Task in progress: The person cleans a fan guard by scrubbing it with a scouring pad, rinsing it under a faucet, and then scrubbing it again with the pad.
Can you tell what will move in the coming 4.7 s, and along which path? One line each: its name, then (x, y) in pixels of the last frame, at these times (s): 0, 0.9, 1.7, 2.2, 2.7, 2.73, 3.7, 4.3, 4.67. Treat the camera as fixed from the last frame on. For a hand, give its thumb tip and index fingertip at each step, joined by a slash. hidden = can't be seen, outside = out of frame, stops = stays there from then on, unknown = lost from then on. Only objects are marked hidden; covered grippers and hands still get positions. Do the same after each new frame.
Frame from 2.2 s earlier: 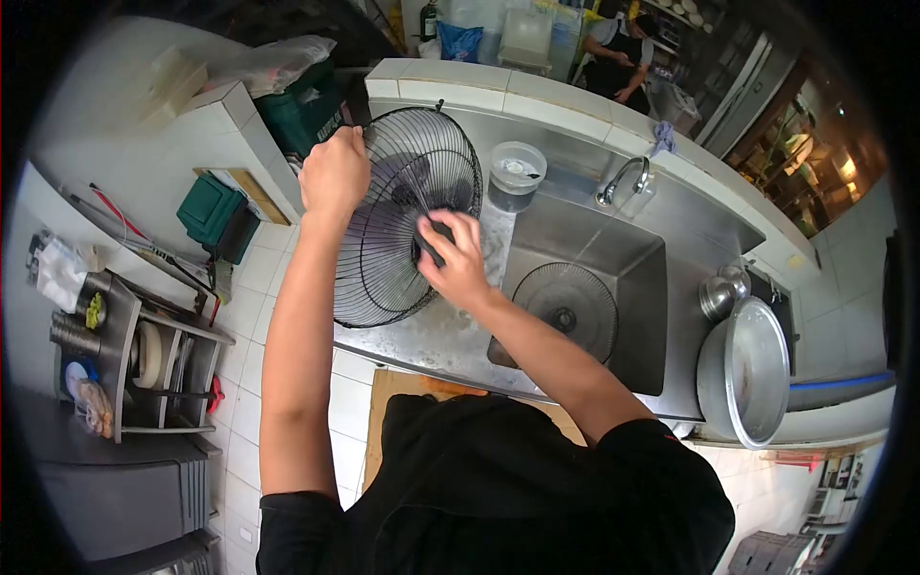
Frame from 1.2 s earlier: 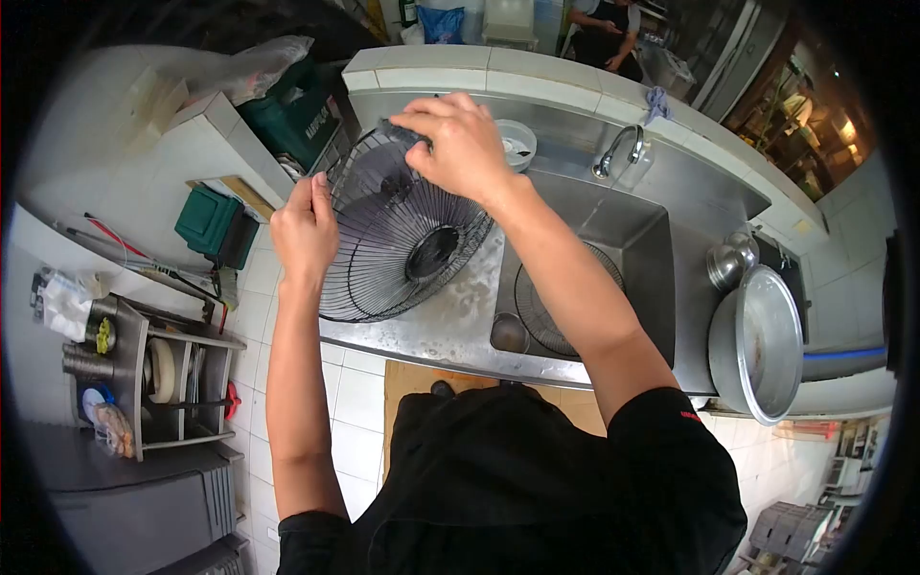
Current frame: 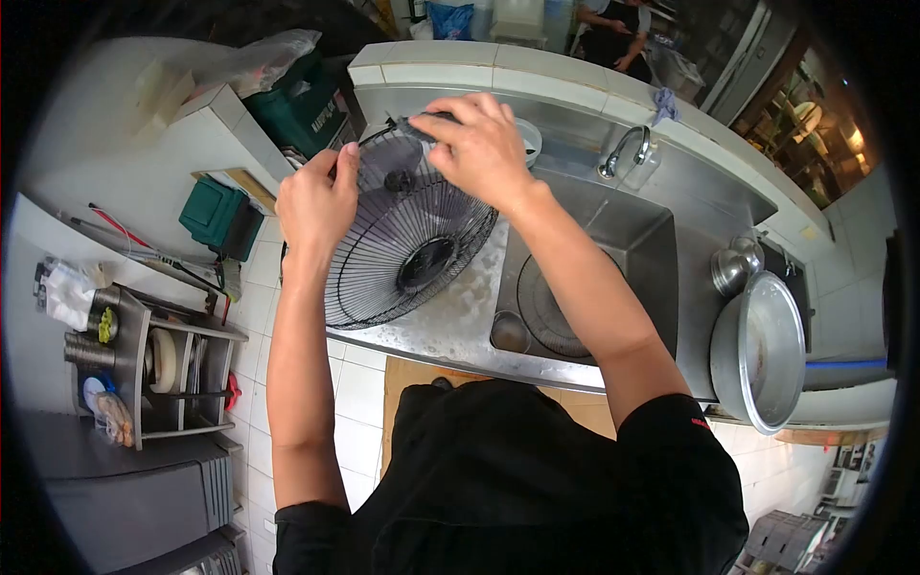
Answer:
dark gray scouring pad: (423, 128) (450, 115) (474, 121) (463, 124) (444, 132) (457, 128) (497, 138) (489, 134) (413, 214)
left hand: (355, 142)/(341, 164) (357, 142)/(344, 173) (368, 141)/(355, 170) (373, 136)/(357, 162) (378, 135)/(363, 162) (376, 135)/(362, 162) (344, 148)/(331, 180) (332, 149)/(319, 185) (306, 146)/(301, 177)
right hand: (442, 142)/(418, 119) (462, 130)/(449, 99) (473, 128)/(457, 101) (468, 129)/(452, 104) (456, 140)/(440, 113) (463, 138)/(447, 112) (493, 149)/(490, 124) (489, 147)/(490, 126) (414, 215)/(413, 173)

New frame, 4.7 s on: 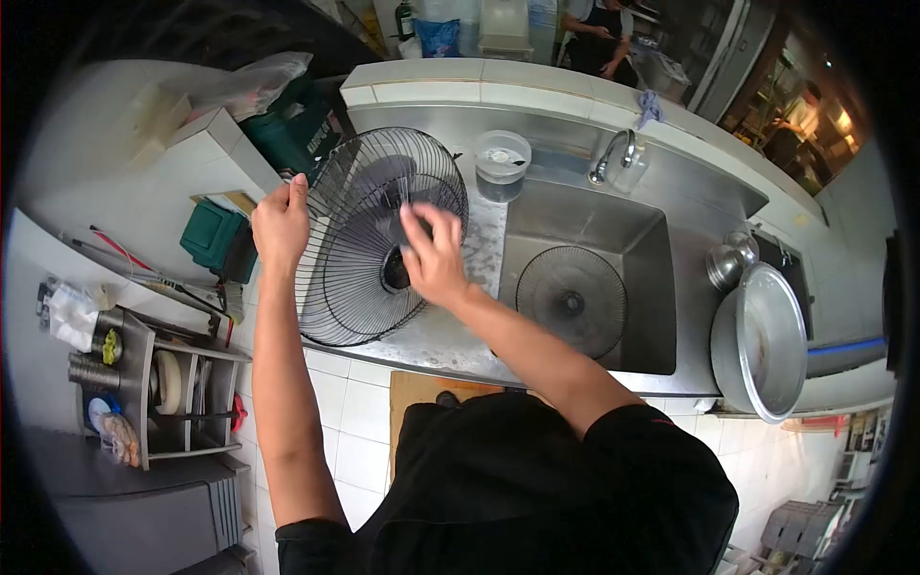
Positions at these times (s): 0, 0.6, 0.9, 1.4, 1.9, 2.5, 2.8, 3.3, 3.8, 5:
black wire fan guard: (381, 236) (378, 237) (380, 236) (382, 238) (384, 243) (384, 252) (390, 255) (404, 262) stops
dark gray scouring pad: (408, 229) (377, 266) (404, 201) (370, 196) (346, 167) (436, 142) (446, 151) (406, 168) (429, 162) (376, 195)
left hand: (304, 167)/(301, 197) (299, 167)/(299, 190) (302, 167)/(295, 195) (300, 174)/(297, 203) (301, 190)/(298, 224) (278, 235)/(288, 262) (284, 230)/(292, 236) (344, 193)/(338, 219) (349, 188)/(346, 207) (334, 188)/(350, 213)
right hand: (410, 229)/(407, 189) (380, 275)/(350, 265) (410, 219)/(400, 188) (360, 218)/(362, 180) (344, 179)/(338, 153) (435, 151)/(428, 133) (443, 164)/(430, 134) (419, 177)/(404, 158) (436, 171)/(423, 151) (397, 193)/(384, 174)

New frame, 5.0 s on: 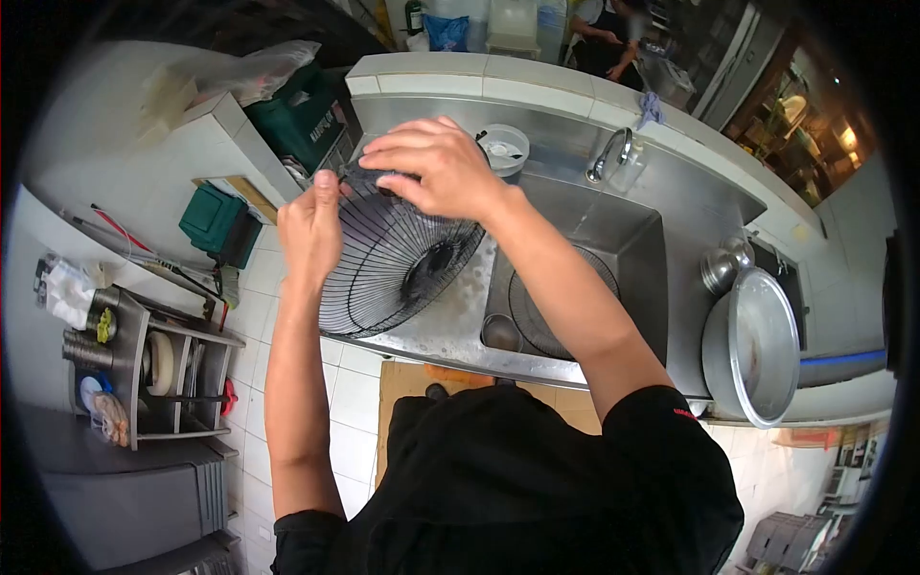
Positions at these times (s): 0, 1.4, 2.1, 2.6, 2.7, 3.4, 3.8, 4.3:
black wire fan guard: (391, 236) (379, 228) (369, 227) (378, 228) (382, 229) (376, 224) stops
dark gray scouring pad: (371, 174) (392, 139) (391, 137) (368, 159) (353, 166) (409, 187) (372, 139) (374, 130)
left hand: (331, 165)/(345, 192) (287, 181)/(311, 206) (309, 158)/(324, 168) (294, 152)/(321, 178) (299, 155)/(326, 182) (313, 162)/(307, 192) (303, 166)/(298, 198) (314, 158)/(305, 189)
right hand: (392, 173)/(380, 154) (392, 148)/(387, 123) (402, 146)/(385, 123) (385, 160)/(367, 138) (381, 162)/(361, 142) (412, 197)/(399, 173) (385, 142)/(371, 125) (389, 131)/(380, 118)

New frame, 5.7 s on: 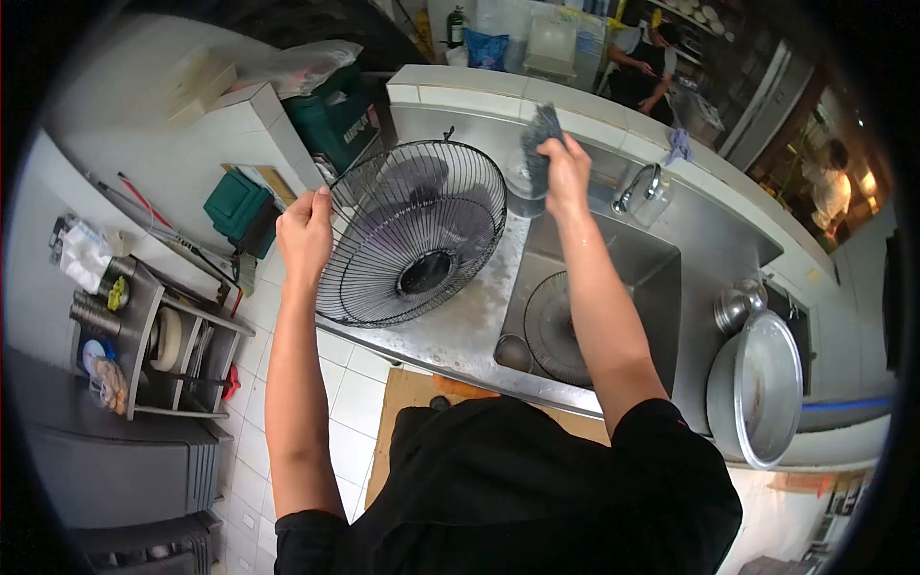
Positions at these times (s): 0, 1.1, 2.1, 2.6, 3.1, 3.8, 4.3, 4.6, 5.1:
black wire fan guard: (407, 233) (424, 204) (428, 210) (423, 214) (425, 216) (423, 216) (410, 223) (423, 219) (417, 226)
dark gray scouring pad: (540, 144) (534, 137) (475, 141) (495, 146) (468, 136) (469, 134) (508, 196) (441, 140) (450, 145)
left hand: (324, 183)/(326, 205) (407, 127)/(376, 157) (435, 124)/(399, 148) (429, 123)/(398, 147) (431, 130)/(402, 151) (430, 130)/(400, 152) (384, 139)/(360, 166) (416, 136)/(388, 161) (401, 131)/(388, 156)
right hand: (542, 140)/(537, 128) (529, 137)/(532, 130) (497, 156)/(485, 133) (508, 155)/(497, 134) (486, 148)/(476, 127) (486, 146)/(479, 128) (507, 203)/(515, 192) (476, 151)/(464, 130) (467, 153)/(453, 130)

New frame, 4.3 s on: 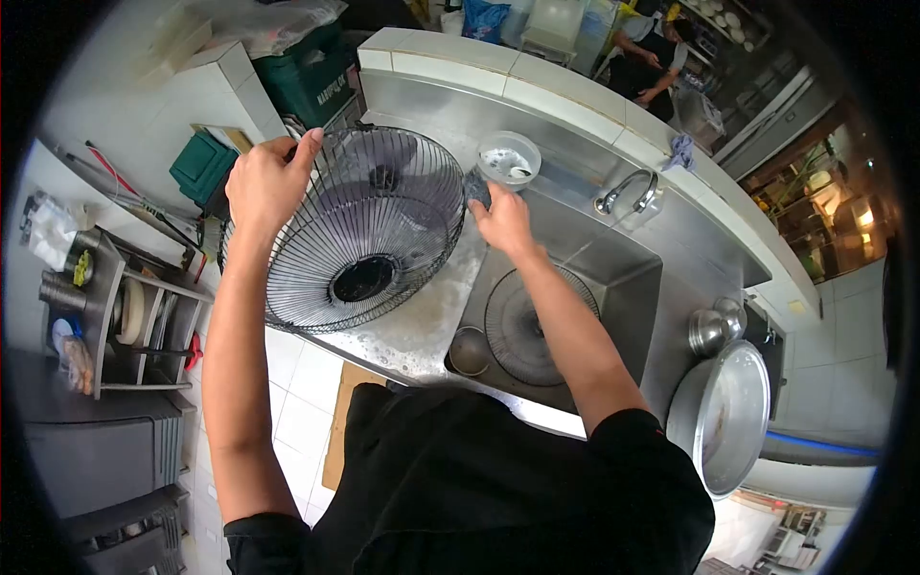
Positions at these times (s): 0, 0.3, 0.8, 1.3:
black wire fan guard: (348, 230) (361, 229) (353, 239) (366, 236)
dark gray scouring pad: (476, 190) (391, 130) (399, 139) (405, 132)
left hand: (320, 128)/(296, 159) (357, 127)/(326, 155) (337, 121)/(324, 150) (379, 101)/(366, 149)
right hand: (473, 199)/(484, 185) (434, 145)/(421, 118) (420, 150)/(403, 121) (430, 143)/(424, 121)

